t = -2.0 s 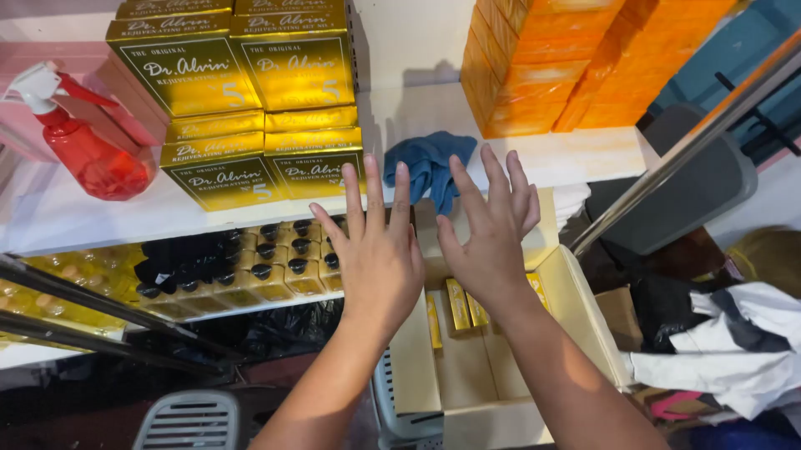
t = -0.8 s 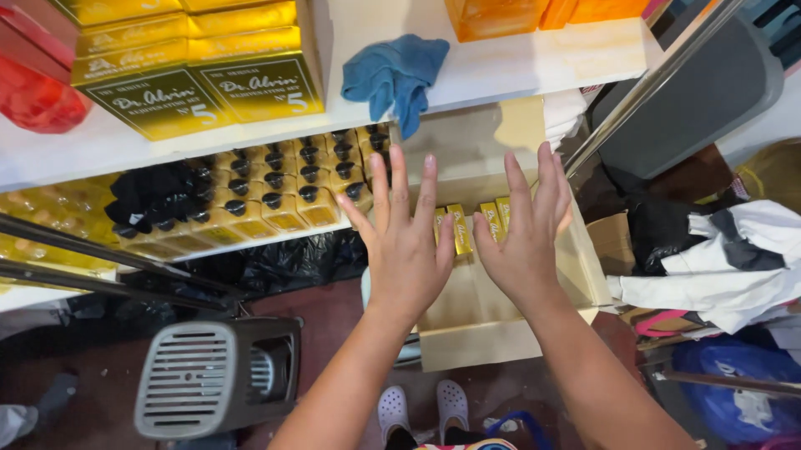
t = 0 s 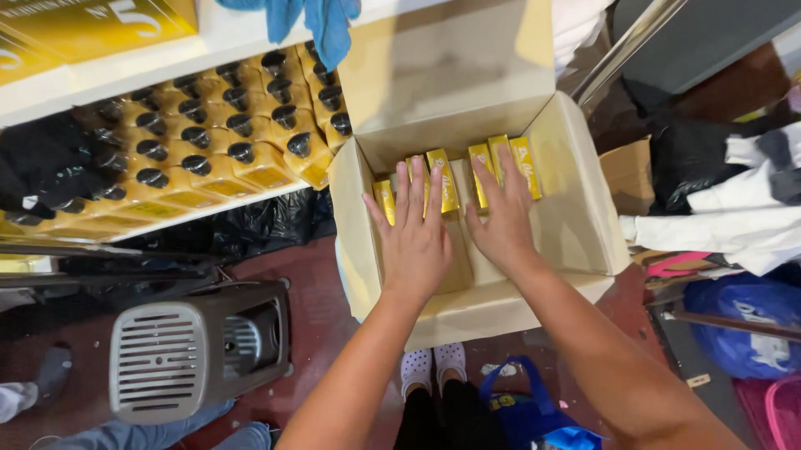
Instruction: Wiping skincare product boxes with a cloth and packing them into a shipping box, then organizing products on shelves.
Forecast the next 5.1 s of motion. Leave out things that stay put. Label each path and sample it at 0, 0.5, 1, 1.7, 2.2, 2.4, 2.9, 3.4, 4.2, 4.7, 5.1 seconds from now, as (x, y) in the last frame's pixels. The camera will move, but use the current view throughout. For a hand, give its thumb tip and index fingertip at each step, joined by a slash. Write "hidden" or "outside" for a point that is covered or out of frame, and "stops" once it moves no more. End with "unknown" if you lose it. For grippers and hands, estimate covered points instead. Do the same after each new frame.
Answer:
blue cleaning cloth: (310, 20) (310, 20) (310, 20) (310, 20) (310, 20) (310, 20) outside outside outside outside outside
gold Dr. Alvin box: (443, 179) (443, 179) (428, 164) (447, 159) (191, 25) outside outside outside hidden outside hidden
left hand: (437, 227)/(435, 168) (419, 223)/(410, 179) (421, 228)/(410, 183) (412, 160)/(361, 120) (236, 52)/(242, 56) outside/(105, 0) outside outside outside outside outside
right hand: (469, 209)/(475, 159) (429, 206)/(430, 171) (439, 198)/(441, 165) (548, 118)/(548, 97) outside outside outside outside outside outside outside

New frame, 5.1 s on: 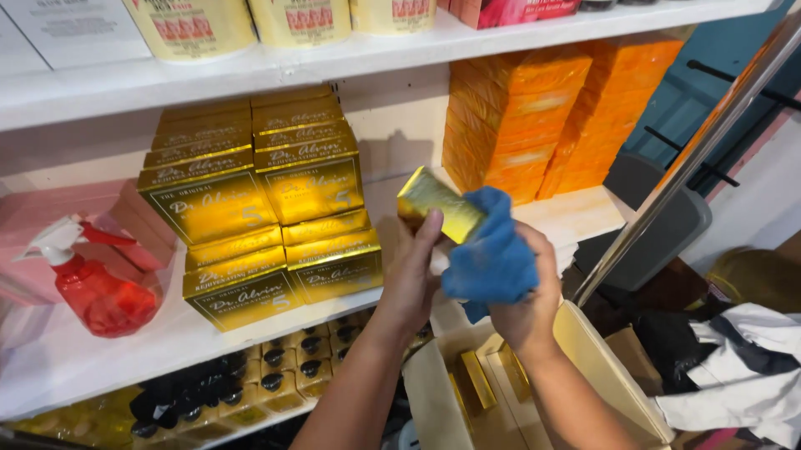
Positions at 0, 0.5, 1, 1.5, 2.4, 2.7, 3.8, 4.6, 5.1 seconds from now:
blue cleaning cloth: (491, 256) (494, 263) (493, 221) (472, 251) (426, 246) stops
gold Dr. Alvin box: (441, 210) (433, 246) (452, 273) (399, 256) (411, 265) (433, 253) (352, 255) (288, 228) (192, 184)
left hand: (432, 216)/(431, 201) (398, 221)/(446, 210) (420, 246)/(458, 236) (339, 258)/(390, 226) (343, 319)/(367, 275) (351, 305)/(364, 239) (399, 326)/(283, 274) (277, 278)/(190, 225) (174, 225)/(108, 197)
right hand: (492, 261)/(518, 228) (491, 286)/(480, 239) (484, 236)/(480, 216) (448, 264)/(458, 229) (442, 273)/(435, 229) (454, 271)/(467, 217) (415, 283)/(394, 257) (328, 272)/(335, 203) (216, 223)/(237, 170)

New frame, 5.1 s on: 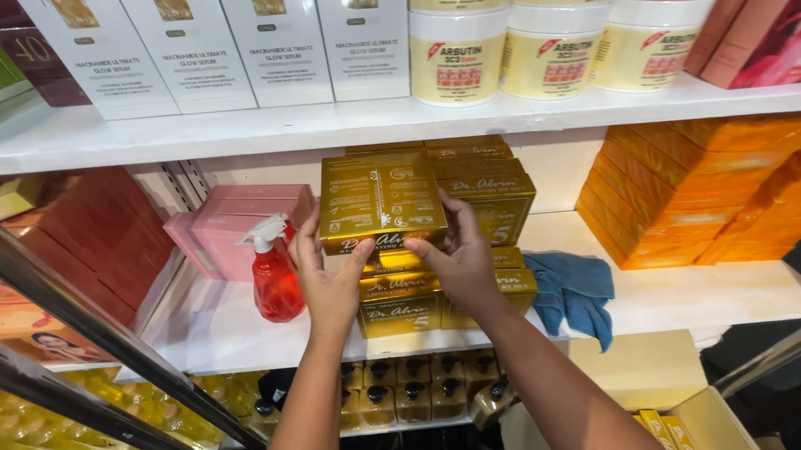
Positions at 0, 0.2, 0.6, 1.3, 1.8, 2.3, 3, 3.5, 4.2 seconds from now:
gold Dr. Alvin box: (380, 200) (386, 192) (379, 168) stops
left hand: (370, 241)/(318, 206) (373, 226)/(325, 194) (381, 199)/(323, 177) (381, 234)/(363, 194) (379, 236)/(356, 190) (398, 264)/(390, 218) (497, 308)/(514, 259) (800, 403)/outside outside/(764, 439)
right hand: (408, 245)/(430, 193) (406, 229)/(430, 183) (409, 214)/(435, 179) (391, 236)/(403, 193) (392, 238)/(402, 195) (417, 265)/(424, 218) (522, 317)/(552, 264) outside outside/(799, 447)

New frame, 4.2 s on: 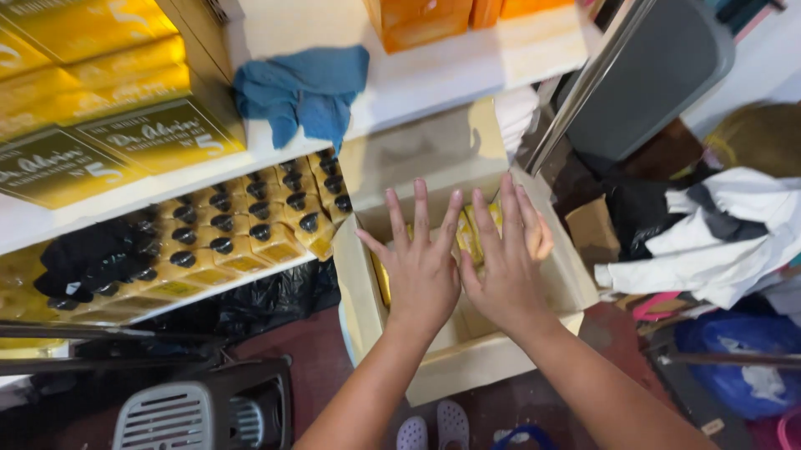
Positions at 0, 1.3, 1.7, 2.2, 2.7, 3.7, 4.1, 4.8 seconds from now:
blue cleaning cloth: (302, 91) (302, 91) (302, 91) (302, 91) (302, 91) (356, 136) (244, 122) (205, 38)
gold Dr. Alvin box: (467, 238) (449, 223) (452, 239) (436, 243) (345, 201) (212, 154) (214, 123) (262, 133)
left hand: (448, 248)/(460, 195) (415, 269)/(419, 226) (423, 263)/(407, 224) (401, 242)/(399, 224) (277, 213)/(279, 203) (15, 141)/(96, 120) (33, 112)/(114, 100) (144, 100)/(169, 97)
right hand: (465, 252)/(476, 194) (445, 256)/(458, 220) (455, 232)/(466, 214) (471, 215)/(471, 196) (360, 145)/(344, 125) (318, 132)/(328, 115) (234, 165)/(227, 134) (194, 37)/(207, 20)

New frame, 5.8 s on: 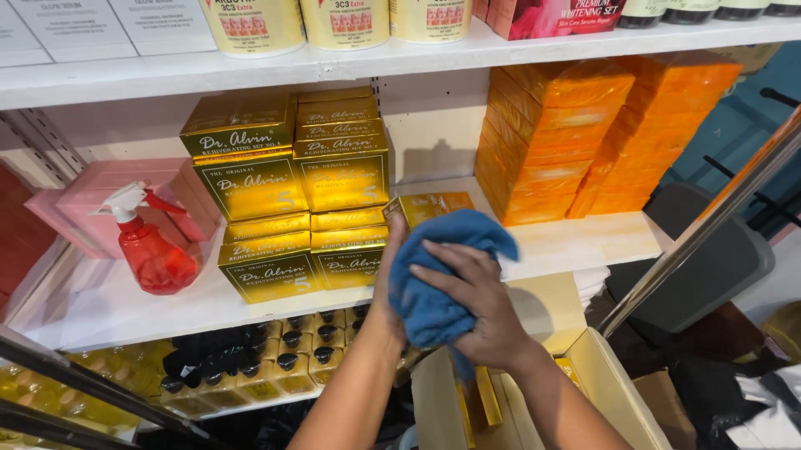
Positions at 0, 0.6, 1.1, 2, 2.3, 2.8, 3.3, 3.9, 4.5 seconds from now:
blue cleaning cloth: (444, 275) (452, 270) (491, 254) (464, 249) stops
gold Dr. Alvin box: (429, 225) (410, 237) (424, 249) (466, 253) (476, 207) (433, 182) (386, 186) (367, 150) (334, 130)
left hand: (393, 215)/(466, 229) (357, 237)/(404, 217) (368, 249)/(413, 227) (392, 248)/(430, 234) (404, 231)/(398, 214) (438, 258)/(393, 188) (372, 254)/(338, 157) (318, 191)/(301, 174) (290, 164)/(276, 156)
right hand: (423, 325)/(415, 269) (481, 279)/(473, 227) (484, 242)/(489, 233) (514, 233)/(484, 208) (519, 225)/(517, 183) (442, 238)/(480, 213) (431, 214)/(449, 143) (409, 158)/(416, 132) (381, 131)/(380, 131)

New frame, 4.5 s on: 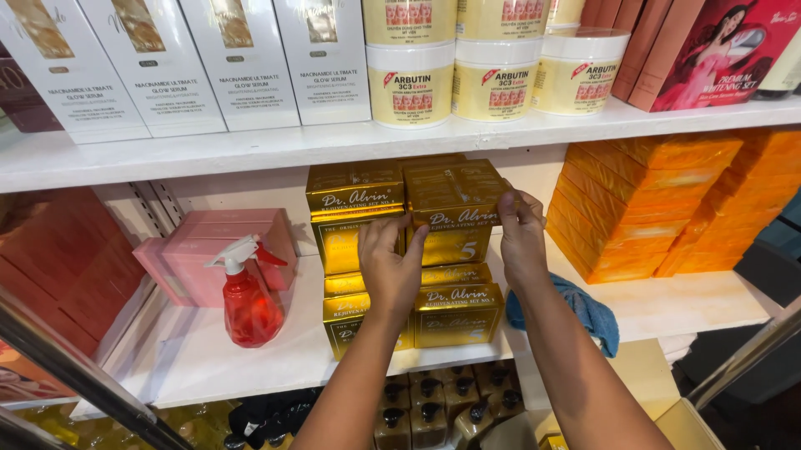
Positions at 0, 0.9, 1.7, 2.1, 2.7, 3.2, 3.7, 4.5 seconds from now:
left hand: (424, 229)/(409, 220) (407, 239)/(385, 193) (411, 250)/(391, 194) (442, 269)/(435, 218) (585, 353)/(590, 296) (682, 418)/(704, 349) outside/(714, 397) outside
right hand: (508, 196)/(496, 195) (435, 249)/(448, 206) (426, 242)/(449, 200) (455, 268)/(464, 225) (600, 354)/(605, 305) (717, 399)/(721, 346) outside/(768, 417) outside

